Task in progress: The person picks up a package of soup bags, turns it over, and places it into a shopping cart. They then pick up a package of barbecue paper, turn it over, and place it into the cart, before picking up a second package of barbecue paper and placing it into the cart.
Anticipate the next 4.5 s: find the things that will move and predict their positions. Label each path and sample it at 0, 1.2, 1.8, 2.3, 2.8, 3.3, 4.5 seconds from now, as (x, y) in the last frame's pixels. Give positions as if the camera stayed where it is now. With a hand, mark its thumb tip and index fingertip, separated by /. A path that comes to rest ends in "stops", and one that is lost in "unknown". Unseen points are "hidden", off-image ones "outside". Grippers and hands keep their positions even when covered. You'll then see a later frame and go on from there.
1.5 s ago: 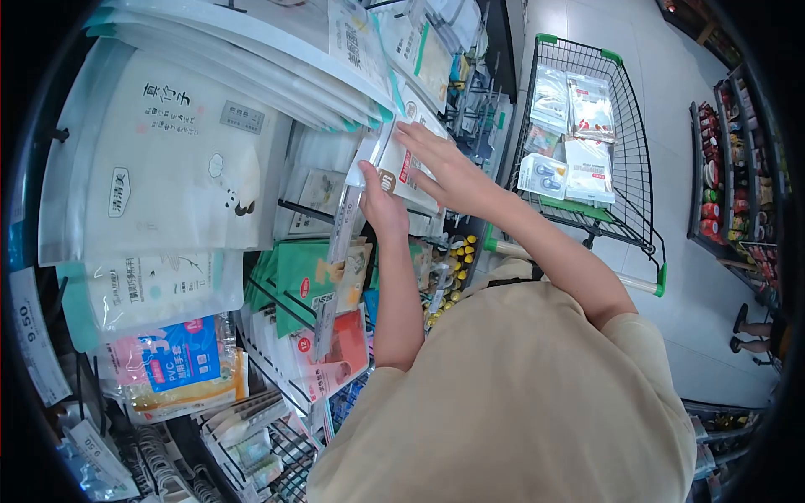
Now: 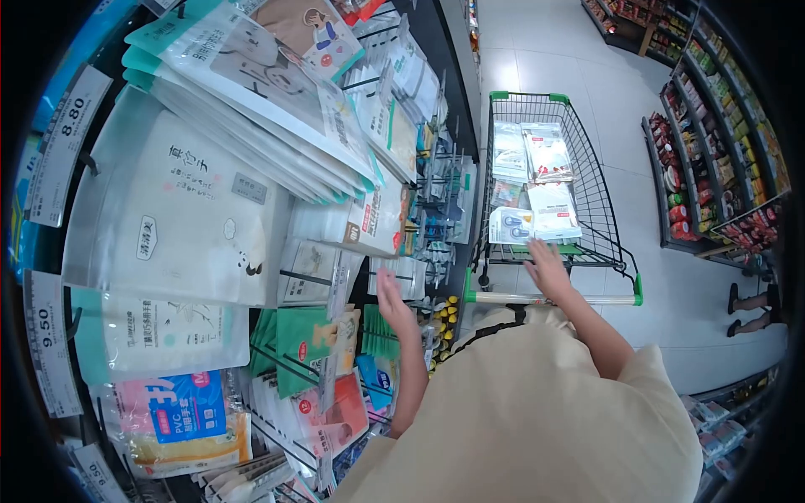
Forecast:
black wire shopping cart with green trim: (543, 195) (568, 194) (599, 183) (605, 175) (600, 166) (595, 155) (586, 130)
left hand: (387, 282)/(379, 270) (472, 266)/(472, 254) (482, 252)/(477, 249) (495, 249)/(488, 248) (495, 230)/(488, 231) (495, 212)/(488, 213) (498, 166)/(490, 167)
right hand: (529, 265)/(530, 243) (604, 277)/(606, 262) (608, 269)/(611, 257) (616, 261)/(618, 248) (615, 242)/(617, 231) (614, 224)/(614, 215) (608, 179)/(607, 176)

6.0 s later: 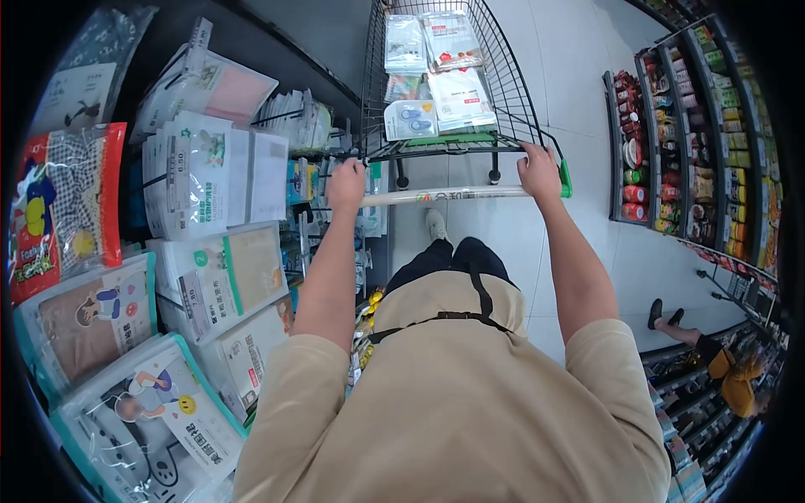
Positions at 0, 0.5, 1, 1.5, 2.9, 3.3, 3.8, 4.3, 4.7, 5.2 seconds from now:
black wire shopping cart with green trim: (447, 91) (435, 72) (428, 50) (411, 52) (396, 68) (387, 73) (386, 72) (392, 71) (398, 84) (447, 147)
white barbecue paper package: (460, 99) (460, 99) (460, 99) (467, 113) (461, 105) (463, 105) (464, 105) (462, 96) (462, 97) (428, 99)
left hand: (357, 163)/(353, 161) (356, 164)/(353, 161) (357, 178)/(356, 170) (363, 183)/(362, 172) (363, 186)/(359, 177) (362, 188)/(360, 178) (363, 188)/(361, 177) (361, 188)/(359, 178) (362, 189)/(359, 181) (349, 189)/(346, 178)
right hand: (526, 158)/(524, 144) (525, 164)/(525, 153) (494, 126)/(490, 131) (479, 130)/(481, 137) (477, 100)/(480, 103) (461, 118)/(472, 130) (463, 123)/(464, 132) (466, 110)/(463, 114) (469, 95)/(468, 94) (473, 79)/(450, 62)

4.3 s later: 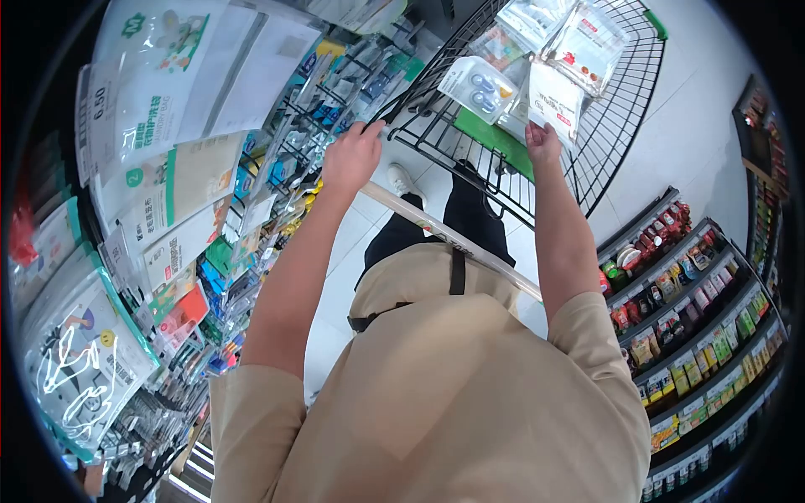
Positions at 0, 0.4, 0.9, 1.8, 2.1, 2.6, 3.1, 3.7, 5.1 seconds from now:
black wire shopping cart with green trim: (528, 101) (523, 117) (514, 240) (479, 160) stops
white barbecue paper package: (555, 102) (555, 133) (504, 182) (250, 266) (229, 263) (202, 266) (200, 258) (200, 256) (189, 260)
left hand: (373, 139)/(379, 124) (373, 141)/(376, 127) (355, 149)/(359, 133) (261, 298)/(258, 280) (264, 297)/(260, 283) (247, 291)/(246, 282) (241, 284)/(241, 274) (241, 282)/(240, 271) (246, 276)/(245, 260)
right hand: (546, 124)/(539, 122) (566, 150)/(566, 145) (586, 261)/(596, 194) (235, 290)/(226, 277) (197, 281)/(196, 274) (145, 302)/(143, 290) (146, 292)/(141, 278) (145, 295)/(142, 282) (150, 264)/(154, 254)

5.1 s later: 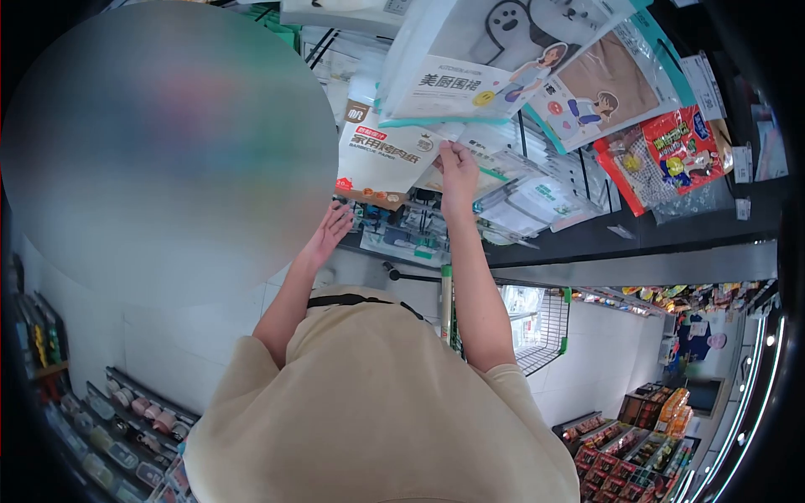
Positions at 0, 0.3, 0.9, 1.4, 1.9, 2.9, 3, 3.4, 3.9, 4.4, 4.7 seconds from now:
black wire shopping cart with green trim: (526, 324) (526, 324) (526, 324) (523, 358) (520, 349) (510, 337) (511, 337) (505, 340) (512, 343) (503, 325) (503, 325)
white barbecue paper package: (488, 341) (488, 341) (488, 341) (488, 341) (488, 341) (485, 342) (487, 343) (500, 360) (529, 370) (512, 323) (492, 299)
left hand: (328, 208)/(338, 204) (335, 218)/(344, 212) (390, 255)/(394, 255) (480, 285)/(481, 273) (478, 283)/(473, 272) (472, 281)/(464, 274) (476, 281)/(468, 274) (475, 280)/(467, 273) (475, 279)/(472, 270) (473, 249)/(475, 260) (446, 258)/(453, 260)
right hand: (446, 144)/(442, 145) (457, 176)/(454, 174) (480, 355)/(476, 356) (474, 364)/(471, 366) (487, 358)/(481, 353) (471, 345)/(466, 343) (472, 346)/(468, 345) (501, 360)/(498, 357) (528, 377)/(525, 370) (537, 371)/(537, 359) (523, 336)/(518, 326)

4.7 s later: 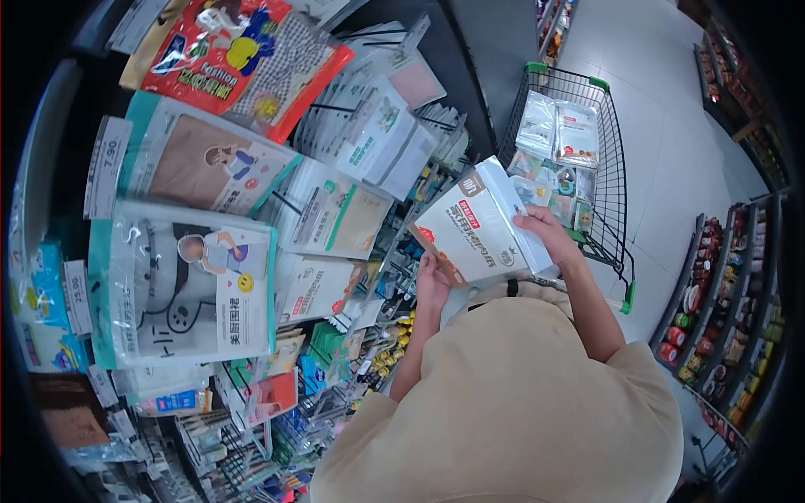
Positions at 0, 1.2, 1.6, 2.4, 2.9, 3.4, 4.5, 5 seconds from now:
white barbecue paper package: (478, 226) (401, 284) (379, 284) (363, 303) (349, 306) (335, 308) (336, 306) (334, 300)
left hand: (431, 255)/(436, 246) (384, 313)/(393, 293) (392, 311)/(396, 296) (316, 338)/(327, 309) (295, 323)/(301, 308) (279, 325)/(282, 311) stops
right hand: (517, 219)/(507, 218) (430, 253)/(429, 252) (389, 253)/(380, 250) (351, 268)/(356, 273) (359, 281)/(362, 279) (369, 293)/(373, 290) (386, 297)/(390, 291) (397, 296)/(391, 273)

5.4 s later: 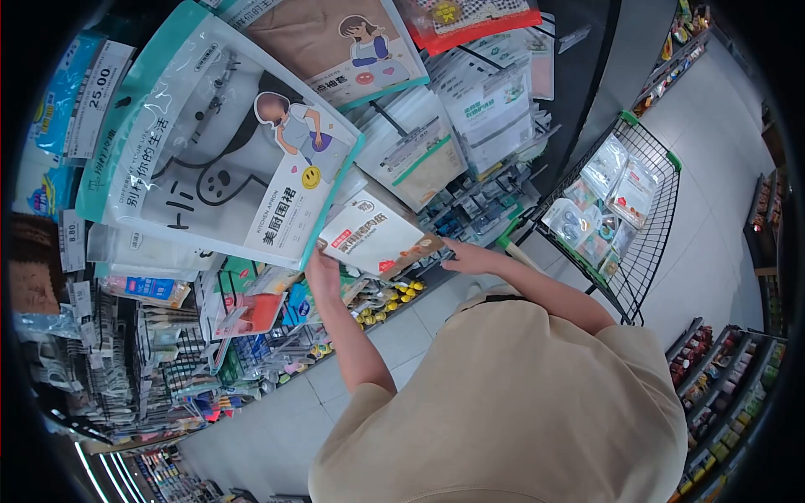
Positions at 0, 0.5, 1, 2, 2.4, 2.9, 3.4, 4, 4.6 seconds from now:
black wire shopping cart with green trim: (601, 214) (601, 214) (601, 214) (630, 226) (644, 231) (657, 219) (633, 217) (632, 203) (635, 188)
left hand: (308, 242)/(313, 229) (331, 249)/(333, 248) (340, 273)/(346, 269) (502, 244)/(496, 237) (542, 219)/(536, 206) (544, 210)/(538, 206) (561, 200)/(547, 196) (566, 183)/(560, 180) (569, 183)/(564, 181)
right hand: (444, 264)/(445, 238) (489, 245)/(484, 236) (559, 265)/(560, 261) (597, 306)/(597, 304) (617, 321)/(617, 317) (639, 314)/(644, 306) (645, 268)/(652, 261) (627, 222)/(624, 222) (631, 213)/(625, 222)

